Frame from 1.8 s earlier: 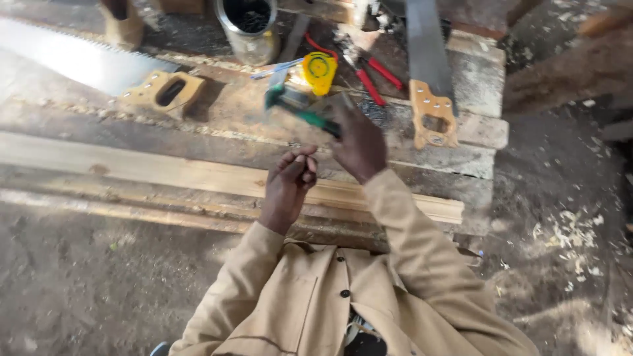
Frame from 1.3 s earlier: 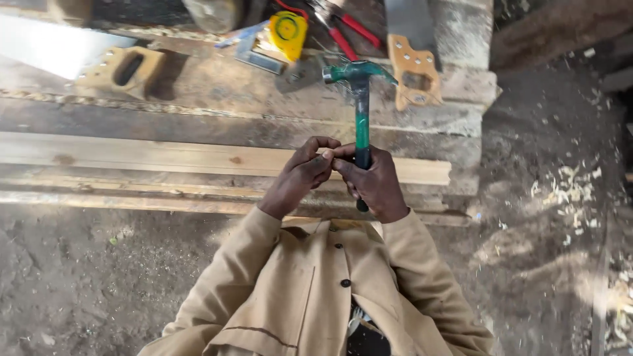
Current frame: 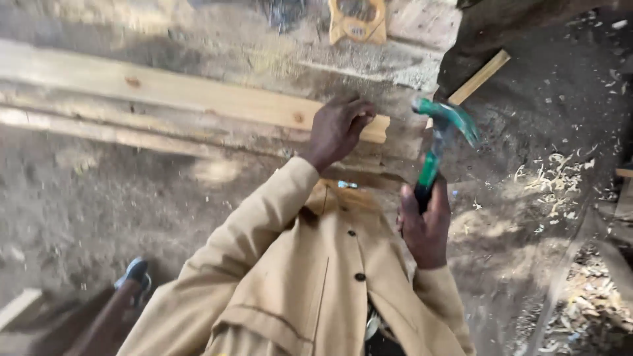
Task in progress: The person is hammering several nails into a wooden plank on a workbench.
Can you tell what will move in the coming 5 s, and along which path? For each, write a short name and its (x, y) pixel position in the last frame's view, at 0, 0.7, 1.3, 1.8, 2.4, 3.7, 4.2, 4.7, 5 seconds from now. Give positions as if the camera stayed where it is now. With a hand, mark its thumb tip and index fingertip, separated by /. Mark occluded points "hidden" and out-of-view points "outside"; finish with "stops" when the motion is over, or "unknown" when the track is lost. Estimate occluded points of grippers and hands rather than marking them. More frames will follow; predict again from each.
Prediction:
green and black claw hammer: (433, 156) (440, 146) (435, 143) (442, 143) (397, 132) (380, 135) (352, 135) (337, 138) (341, 133)
left hand: (370, 115)/(373, 114) (377, 113)/(381, 117) (383, 114)/(384, 119) (385, 114)/(387, 114) (389, 149)/(401, 152) (317, 103)/(318, 101) (317, 105)/(316, 106) (311, 107)/(313, 114) (314, 105)/(318, 106)
right hand: (408, 185)/(415, 167) (429, 187)/(441, 152) (430, 182)/(437, 152) (434, 176)/(447, 132) (391, 164)/(401, 169) (378, 183)/(396, 143) (361, 177)/(366, 140) (351, 177)/(350, 139) (352, 171)/(352, 135)

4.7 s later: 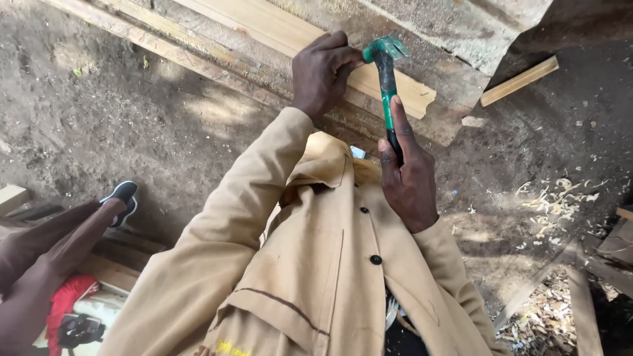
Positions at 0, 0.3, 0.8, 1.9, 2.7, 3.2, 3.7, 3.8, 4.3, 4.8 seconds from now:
green and black claw hammer: (389, 92) (393, 89) (383, 96) (362, 74) (234, 24) (212, 11) (268, 43) (259, 36) (242, 27) (219, 29)
small steel nail: (362, 59) (366, 59) hidden hidden (348, 56) stops
small steel nail: hidden hidden hidden (336, 129) outside outside hidden hidden hidden hidden
left hand: (357, 55)/(357, 64) (361, 54)/(365, 56) (354, 61)/(359, 63) (343, 130)/(343, 125) outside outside outside outside (250, 59)/(262, 74) (238, 69)/(255, 64)
right hand: (384, 142)/(396, 99) (386, 137)/(399, 97) (381, 146)/(391, 106) (348, 115)/(353, 126) (234, 78)/(244, 30) (224, 74)/(222, 24) (292, 109)/(287, 89) (280, 101)/(276, 75) (239, 94)/(256, 68) (218, 93)/(237, 104)

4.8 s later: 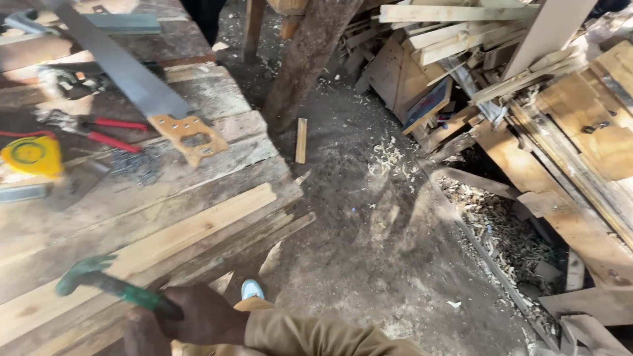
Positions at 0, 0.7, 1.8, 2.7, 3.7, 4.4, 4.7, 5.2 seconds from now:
green and black claw hammer: (123, 289) outside outside outside outside outside outside outside
left hand: (149, 309)/(158, 293) outside outside outside outside outside outside outside
right hand: (158, 323)/(177, 315) outside outside outside outside outside outside outside

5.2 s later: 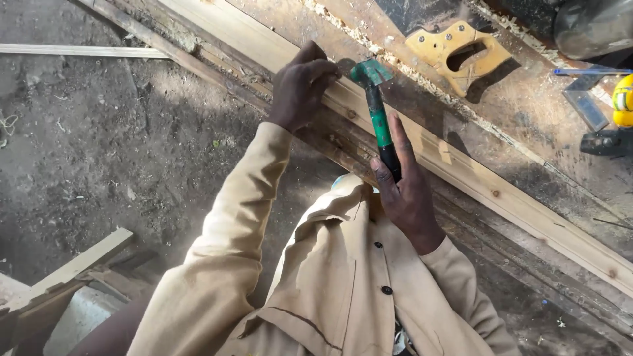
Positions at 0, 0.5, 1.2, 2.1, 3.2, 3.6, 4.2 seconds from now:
green and black claw hammer: (378, 114) (354, 114) (350, 102) (362, 86) (170, 8) outside outside
small steel nail: (339, 73) (333, 74) (332, 70) hidden (318, 70) stops
left hand: (338, 72)/(337, 71) (334, 71)/(335, 73) (333, 70)/(333, 74) (297, 51)/(316, 54) outside outside outside
right hand: (375, 160)/(393, 116) (357, 156)/(363, 118) (353, 150)/(359, 112) (327, 122)/(348, 100) (147, 57)/(183, 22) (118, 26)/outside (124, 24)/outside

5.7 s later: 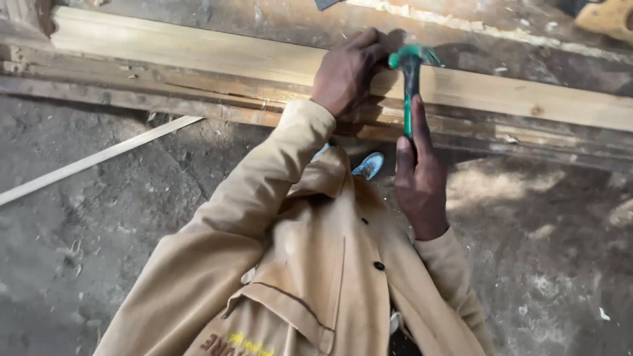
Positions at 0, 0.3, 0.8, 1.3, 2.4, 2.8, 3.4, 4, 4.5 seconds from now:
green and black claw hammer: (410, 95) (457, 100) (426, 101) (382, 84) (298, 78) (276, 57) (277, 54) (279, 61) (332, 61)
small steel nail: (387, 59) (390, 63) (398, 69) (406, 77) hidden hidden hidden hidden hidden
small steel nail: hidden hidden hidden (343, 123) (269, 38) (266, 33) (268, 37) (268, 35) hidden
left hand: (379, 70)/(383, 59) (419, 74)/(419, 65) (392, 111)/(409, 130) (340, 122)/(346, 120) (261, 32)/(264, 31) (263, 31)/(266, 28) (262, 33)/(264, 34) (263, 35)/(262, 35) (274, 61)/(294, 49)
right hand: (404, 144)/(415, 104) (422, 142)/(463, 116) (397, 145)/(397, 143) (341, 123)/(342, 129) (304, 125)/(313, 81) (293, 111)/(295, 63) (288, 112)/(291, 65) (292, 114)/(298, 67) (305, 131)/(312, 100)

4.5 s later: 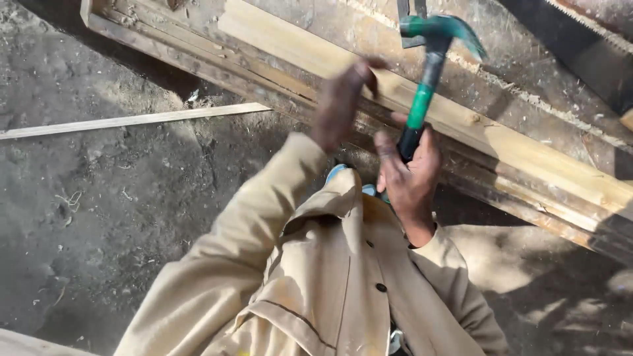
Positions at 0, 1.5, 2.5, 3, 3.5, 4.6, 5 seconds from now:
green and black claw hammer: (426, 84) (229, 6) outside outside (261, 38) (296, 63) (299, 50)
small steel nail: hidden hidden hidden hidden hidden (242, 79) (214, 32)
left hand: (373, 72)/(386, 68) outside outside outside (240, 56)/(266, 79) (240, 77)/(246, 75) (205, 29)/(216, 34)
right hand: (382, 137)/(395, 113) (218, 52)/(245, 13) (190, 42)/outside (195, 36)/outside (245, 86)/(247, 99) (255, 80)/(256, 90) (271, 81)/(296, 76)

